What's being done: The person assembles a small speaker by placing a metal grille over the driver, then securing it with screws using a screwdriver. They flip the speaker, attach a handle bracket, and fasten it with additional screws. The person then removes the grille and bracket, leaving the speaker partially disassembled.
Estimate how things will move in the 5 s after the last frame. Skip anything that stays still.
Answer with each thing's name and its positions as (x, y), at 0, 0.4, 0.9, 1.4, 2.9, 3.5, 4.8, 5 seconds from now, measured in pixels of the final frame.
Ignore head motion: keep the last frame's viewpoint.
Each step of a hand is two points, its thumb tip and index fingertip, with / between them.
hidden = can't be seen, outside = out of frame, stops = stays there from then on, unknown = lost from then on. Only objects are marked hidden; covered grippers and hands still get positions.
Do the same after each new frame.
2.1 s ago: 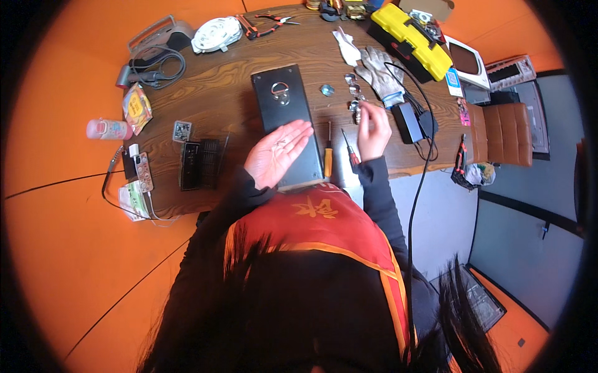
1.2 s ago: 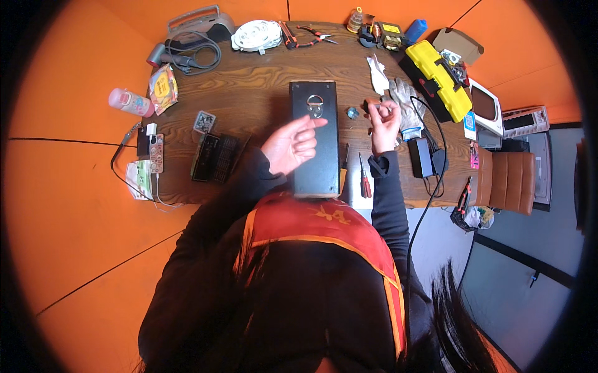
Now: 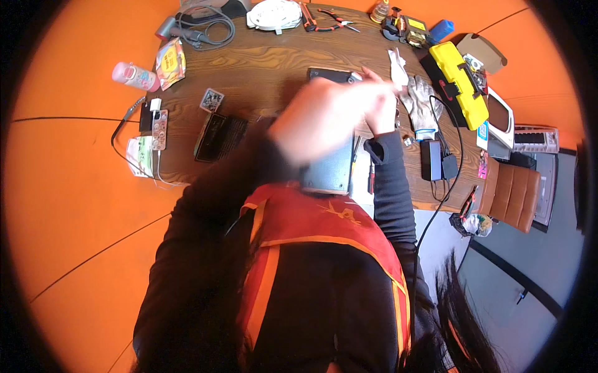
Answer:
metal corner bracket: (356, 76) (351, 75) (350, 75) (348, 74) (361, 85) (378, 84) (379, 94) (369, 83)
bunch of small screws: hidden hidden hidden hidden (301, 91) hidden (299, 115) (302, 121)
left hand: (384, 133)/(402, 102) (322, 78)/(336, 66) (331, 76)/(340, 67) (339, 75)/(339, 66) (292, 72)/(316, 73) (298, 119)/(311, 104) (302, 93)/(330, 92) (308, 95)/(332, 105)
right hand: (354, 87)/(361, 71) (351, 81)/(354, 70) (349, 82)/(351, 69) (351, 82)/(354, 70) (368, 84)/(365, 75) (372, 98)/(380, 85) (390, 102)/(386, 91) (372, 90)/(374, 79)

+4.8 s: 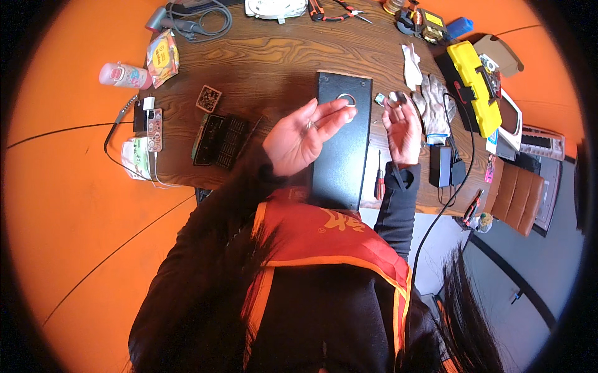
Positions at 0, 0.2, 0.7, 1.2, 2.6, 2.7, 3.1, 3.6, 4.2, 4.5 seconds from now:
metal corner bracket: (393, 97) (385, 86) (366, 79) (363, 81) (362, 77) (363, 77) (361, 77) (361, 76) (366, 80) (368, 83)
bunch of small screws: (307, 127) (311, 134) hidden hidden hidden hidden hidden hidden (343, 141) (343, 141)
left hand: (311, 101)/(344, 102) (318, 103)/(345, 116) (312, 74)/(328, 87) (362, 73)/(357, 68) (356, 139)/(357, 134) (356, 140)/(358, 134) (356, 144)/(363, 135) (356, 144)/(363, 125) (362, 77)/(362, 68) (365, 80)/(362, 70)
right hand: (405, 108)/(401, 94) (387, 94)/(390, 82) (372, 90)/(368, 72) (369, 86)/(369, 72) (368, 85)/(369, 72) (368, 85)/(369, 71) (367, 85)/(369, 72) (366, 85)/(367, 71) (372, 95)/(380, 80) (354, 142)/(356, 130)

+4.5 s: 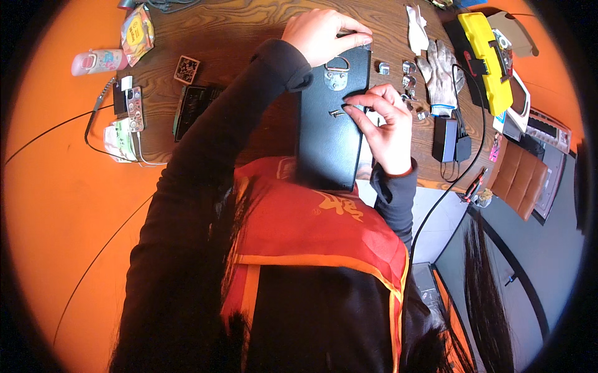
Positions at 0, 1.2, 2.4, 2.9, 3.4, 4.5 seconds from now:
single small screw: (346, 101) (359, 40) (358, 37) (380, 43) (368, 43) hidden
right hand: (349, 112)/(351, 99) (364, 47)/(367, 40) (362, 48)/(365, 41) (383, 48)/(384, 41) (371, 49)/(373, 41) (368, 50)/(371, 39)

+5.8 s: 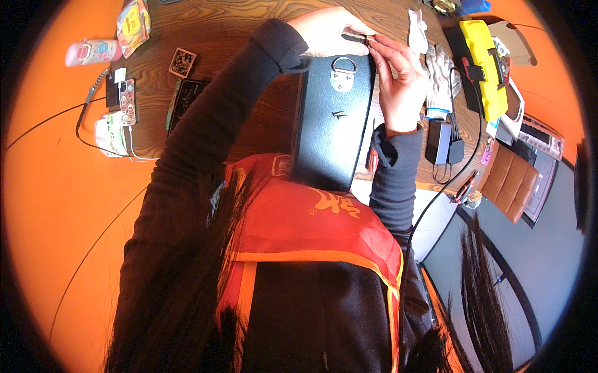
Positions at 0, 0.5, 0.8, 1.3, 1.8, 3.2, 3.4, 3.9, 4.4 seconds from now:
left hand: (361, 54)/(371, 37) (363, 54)/(371, 38) (360, 51)/(367, 37) (362, 53)/(367, 35) (356, 52)/(359, 32) (358, 48)/(362, 32) (359, 48)/(364, 32) (353, 49)/(359, 34) (341, 39)/(359, 31)
right hand: (372, 52)/(373, 42) (379, 54)/(376, 41) (375, 57)/(373, 44) (380, 57)/(375, 42) (370, 47)/(370, 32) (373, 54)/(374, 41) (374, 52)/(382, 34) (374, 54)/(383, 39) (364, 144)/(365, 139)

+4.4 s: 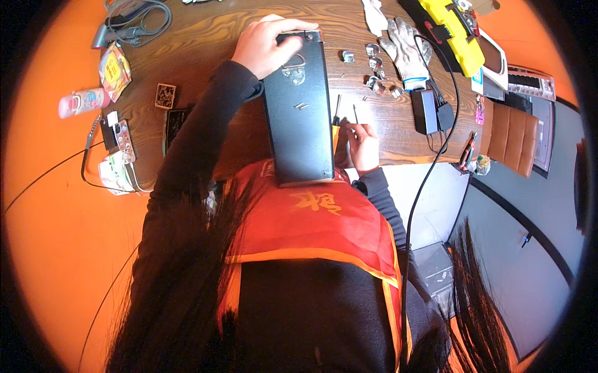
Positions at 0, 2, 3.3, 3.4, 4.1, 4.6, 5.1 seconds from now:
yellow-handled screwdriver: (335, 127) (389, 23) (364, 33) (364, 33) (367, 34) (384, 23) (375, 23)
single small screw: hidden (316, 37) hidden hidden (322, 44) (327, 17) (300, 27)
left hand: (292, 38)/(307, 26) (311, 47)/(316, 30) (286, 47)/(307, 31) (291, 45)/(311, 31) (292, 45)/(312, 32) (304, 43)/(312, 33) (306, 33)/(310, 32)
right hand: (351, 132)/(350, 127) (380, 22)/(479, 36) (352, 32)/(386, 25) (354, 32)/(390, 27) (356, 34)/(391, 28) (388, 18)/(417, 29) (380, 20)/(424, 29)

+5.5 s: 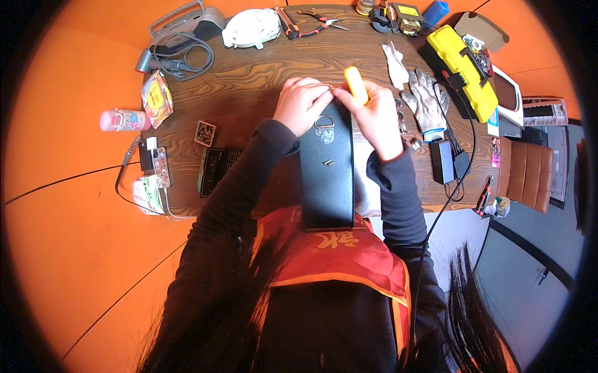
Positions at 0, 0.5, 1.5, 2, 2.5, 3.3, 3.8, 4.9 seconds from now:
yellow-handled screwdriver: (356, 88) (409, 87) (398, 90) (389, 85) (380, 83) (368, 79) (355, 72) (365, 77)
left hand: (331, 93)/(331, 93) (330, 92)/(340, 89) (327, 88)/(341, 92) (329, 89)/(342, 91) (330, 88)/(338, 88) stops
right hand: (337, 91)/(342, 90) (394, 88)/(398, 94) (390, 87)/(451, 65) (382, 84)/(439, 61) (369, 86)/(417, 52) (362, 94)/(385, 50) (349, 86)/(369, 40) (364, 82)/(381, 39)

